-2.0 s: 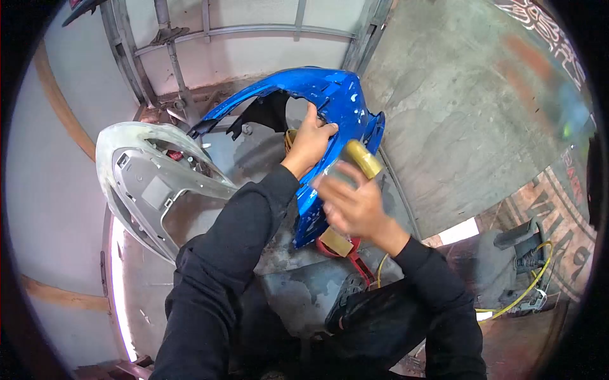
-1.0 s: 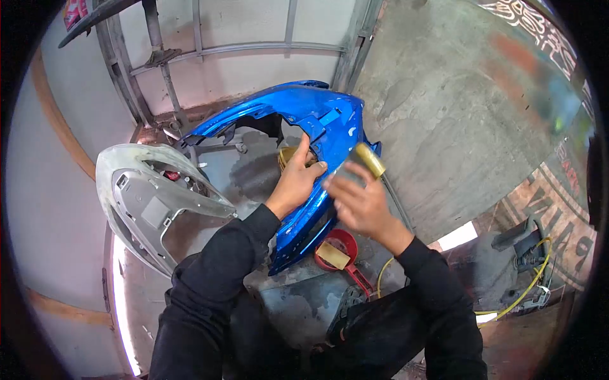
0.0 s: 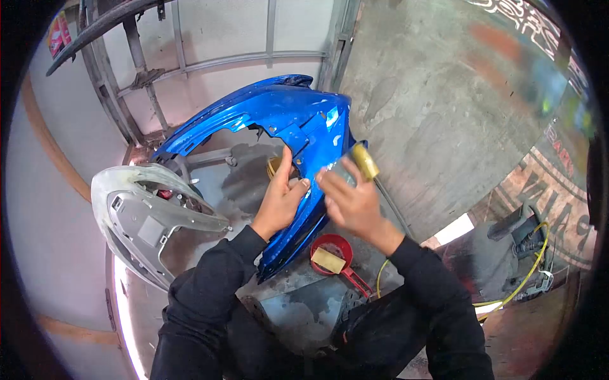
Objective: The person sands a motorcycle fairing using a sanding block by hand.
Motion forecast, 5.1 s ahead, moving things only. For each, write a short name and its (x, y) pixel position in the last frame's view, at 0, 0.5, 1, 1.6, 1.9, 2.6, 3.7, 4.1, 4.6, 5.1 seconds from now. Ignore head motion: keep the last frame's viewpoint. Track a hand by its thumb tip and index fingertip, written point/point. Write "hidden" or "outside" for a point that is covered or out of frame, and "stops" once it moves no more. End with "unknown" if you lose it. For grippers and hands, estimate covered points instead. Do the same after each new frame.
blue motorcycle fairing: (314, 144) (317, 143) (314, 144) (309, 149) (310, 155) (301, 166) (293, 164) (296, 163) stops
yellow-backed sandpaper sheet: (355, 165) (354, 164) (359, 159) (367, 152) (379, 137) (374, 127) (351, 156) (382, 135) (384, 139) (369, 151)
left hand: (307, 182)/(287, 143) (307, 185)/(286, 146) (300, 186)/(279, 145) (292, 182)/(273, 144) (287, 188)/(273, 148) (264, 183)/(261, 150) (253, 181)/(261, 141) (255, 182)/(263, 142) stops
right hand: (330, 198)/(322, 177) (331, 200)/(320, 179) (339, 196)/(324, 175) (343, 182)/(331, 157) (354, 161)/(345, 135) (356, 149)/(343, 122) (340, 175)/(321, 155) (361, 152)/(359, 124) (364, 157)/(365, 128) (356, 164)/(351, 136)

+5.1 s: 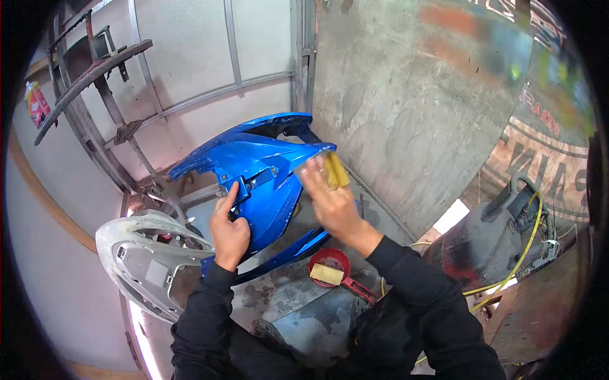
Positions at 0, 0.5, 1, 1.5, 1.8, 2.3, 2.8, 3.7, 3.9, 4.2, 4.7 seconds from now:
yellow-backed sandpaper sheet: (330, 170) (331, 167) (326, 164) (322, 159) (320, 160) (320, 155) (350, 152) (373, 137) (366, 136) (357, 138) (354, 139)
right hand: (322, 184)/(309, 161) (322, 182)/(313, 157) (314, 185)/(304, 162) (312, 181)/(299, 160) (309, 184)/(293, 163) (310, 185)/(293, 162) (330, 179)/(319, 150) (347, 160)/(341, 133) (340, 165)/(332, 136) (335, 167)/(326, 142) (333, 166)/(324, 140)

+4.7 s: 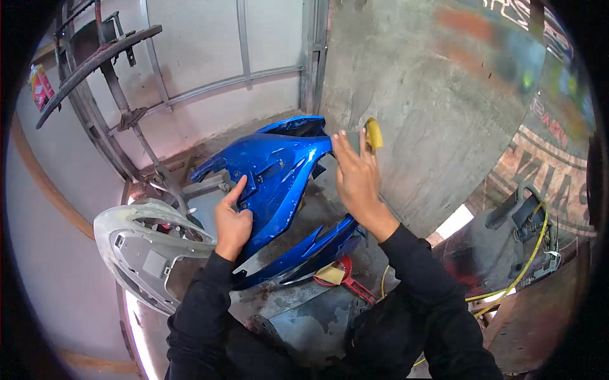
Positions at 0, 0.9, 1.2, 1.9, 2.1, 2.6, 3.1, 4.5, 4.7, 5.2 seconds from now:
blue motorcycle fairing: (280, 188) (277, 188) (280, 188) (277, 189) (273, 186) (268, 183) stops
yellow-backed sandpaper sheet: (366, 136) (333, 151) (345, 149) (320, 162) (332, 149) (300, 183) (294, 187) (297, 190) (321, 156) (320, 157)
left hand: (244, 213)/(244, 176) (242, 212)/(243, 175) (243, 213)/(243, 176) (242, 211)/(243, 174) (238, 209)/(239, 171) (238, 202)/(240, 168) (243, 198)/(245, 166) (243, 200)/(248, 166) (242, 199)/(246, 166) (240, 195)/(244, 163)
right hand: (343, 163)/(335, 135) (326, 176)/(314, 147) (336, 176)/(328, 147) (316, 192)/(299, 168) (323, 181)/(304, 159) (305, 211)/(280, 191) (297, 218)/(271, 204) (302, 225)/(273, 209) (314, 208)/(290, 185) (317, 200)/(294, 177)

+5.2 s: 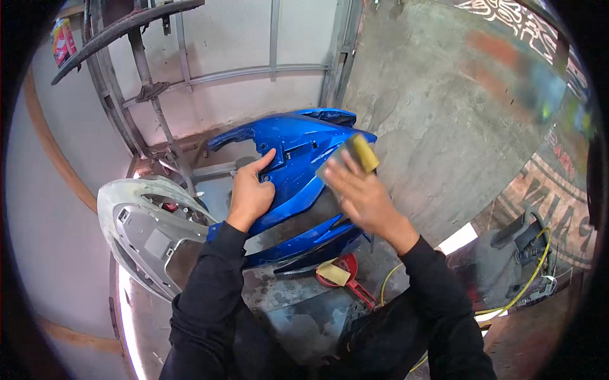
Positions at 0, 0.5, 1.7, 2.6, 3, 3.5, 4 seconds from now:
blue motorcycle fairing: (297, 171) (299, 169) (310, 174) (305, 176) (299, 174) (299, 171) (302, 167)
yellow-backed sandpaper sheet: (355, 155) (334, 182) (401, 141) (362, 148) (351, 165) (314, 195) (312, 195)
left hand: (264, 183)/(272, 151) (265, 184)/(276, 149) (270, 190)/(280, 153) (271, 187)/(278, 154) (270, 183)/(271, 153) (277, 176)/(273, 151) (281, 172)/(276, 149)
right hand: (344, 198)/(327, 172) (340, 214)/(317, 190) (374, 157)/(374, 133) (353, 172)/(345, 148) (338, 202)/(325, 174) (313, 225)/(295, 199) (309, 229)/(293, 205)

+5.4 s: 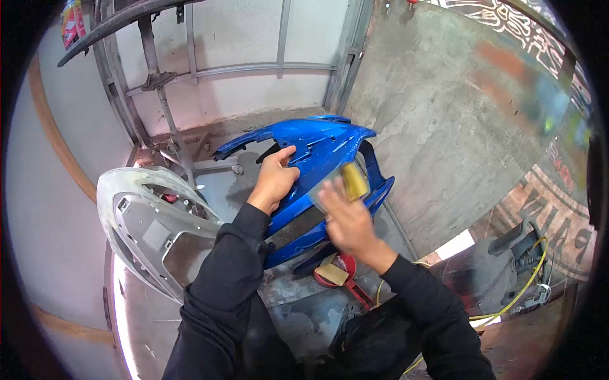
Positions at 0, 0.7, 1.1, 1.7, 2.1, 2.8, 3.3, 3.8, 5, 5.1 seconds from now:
blue motorcycle fairing: (316, 166) (318, 165) (319, 167) (319, 166) (319, 164) (320, 163) (319, 163) (320, 168) (325, 182) (328, 182)
yellow-backed sandpaper sheet: (346, 182) (338, 176) (351, 181) (357, 160) (342, 183) (343, 177) (348, 177) (348, 153) (344, 230) (345, 234)
left hand: (296, 170)/(292, 145) (302, 174)/(300, 147) (299, 174)/(298, 148) (302, 174)/(299, 149) (302, 174)/(299, 148) (303, 177)/(305, 148) (304, 175)/(303, 144) (320, 195)/(304, 147) (304, 231)/(301, 192) (300, 238)/(304, 193)
right hand: (331, 212)/(323, 187) (328, 208)/(316, 186) (337, 212)/(328, 187) (343, 191)/(337, 168) (342, 202)/(331, 181) (327, 210)/(318, 185) (328, 218)/(319, 193) (335, 185)/(328, 169) (346, 228)/(341, 225) (347, 231)/(342, 228)

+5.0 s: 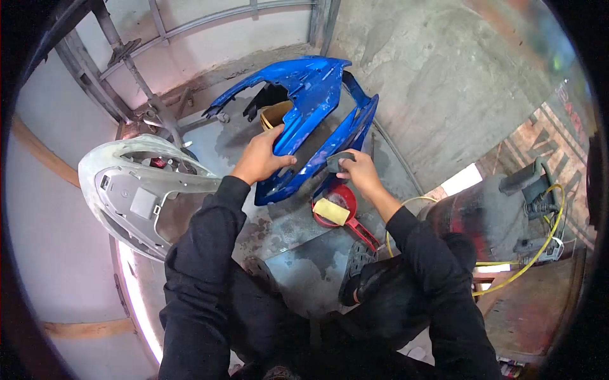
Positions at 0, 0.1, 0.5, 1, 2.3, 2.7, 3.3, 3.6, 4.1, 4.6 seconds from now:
blue motorcycle fairing: (309, 109) (312, 110) (307, 116) (314, 107) (310, 98) (308, 91) (301, 91) (308, 89) stops
yellow-backed sandpaper sheet: (339, 162) (340, 167) (337, 197) (328, 195) (338, 113) (324, 121) (320, 106) (326, 104) (323, 116) (349, 89)
left hand: (291, 167)/(284, 125) (288, 176)/(287, 124) (283, 176)/(270, 148) (288, 157)/(276, 128) (272, 137)/(273, 112) (270, 131)/(273, 109) (261, 130)/(267, 114) (266, 125)/(273, 112) (265, 123)/(273, 113) (270, 127)/(279, 117)
right hand: (340, 160)/(335, 158) (341, 163)/(336, 161) (339, 195)/(337, 193) (331, 196)/(331, 196) (308, 145)/(304, 122) (300, 156)/(291, 133) (300, 138)/(291, 118) (303, 139)/(295, 116) (302, 148)/(294, 127) (328, 111)/(328, 91)

